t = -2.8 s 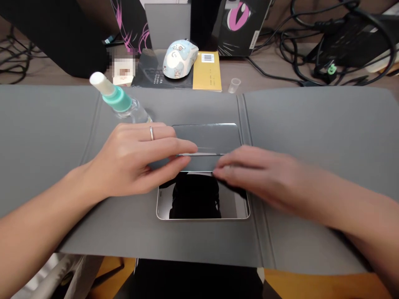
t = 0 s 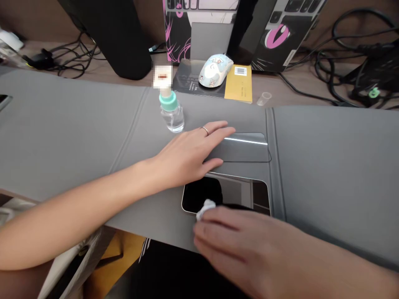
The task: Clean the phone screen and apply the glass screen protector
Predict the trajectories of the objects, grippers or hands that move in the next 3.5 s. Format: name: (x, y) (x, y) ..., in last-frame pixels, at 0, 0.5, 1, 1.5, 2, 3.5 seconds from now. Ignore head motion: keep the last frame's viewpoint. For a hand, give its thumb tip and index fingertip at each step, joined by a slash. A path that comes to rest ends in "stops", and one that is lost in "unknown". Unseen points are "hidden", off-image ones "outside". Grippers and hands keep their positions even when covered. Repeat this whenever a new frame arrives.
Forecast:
clear glass screen protector: (237, 147) (240, 150) (251, 148) (253, 144) (254, 186) (240, 198)
crumpled white cleaning wipe: (206, 210) (255, 209) (395, 176) (302, 196) stops
left hand: (214, 158)/(230, 132) (215, 160)/(233, 135) (246, 165)/(251, 125) (245, 159)/(259, 119) unknown
right hand: (221, 246)/(208, 245) (259, 204)/(237, 207) (307, 146)/(297, 158) (323, 139)/(316, 116) (262, 242)/(280, 173) (270, 236)/(250, 154)

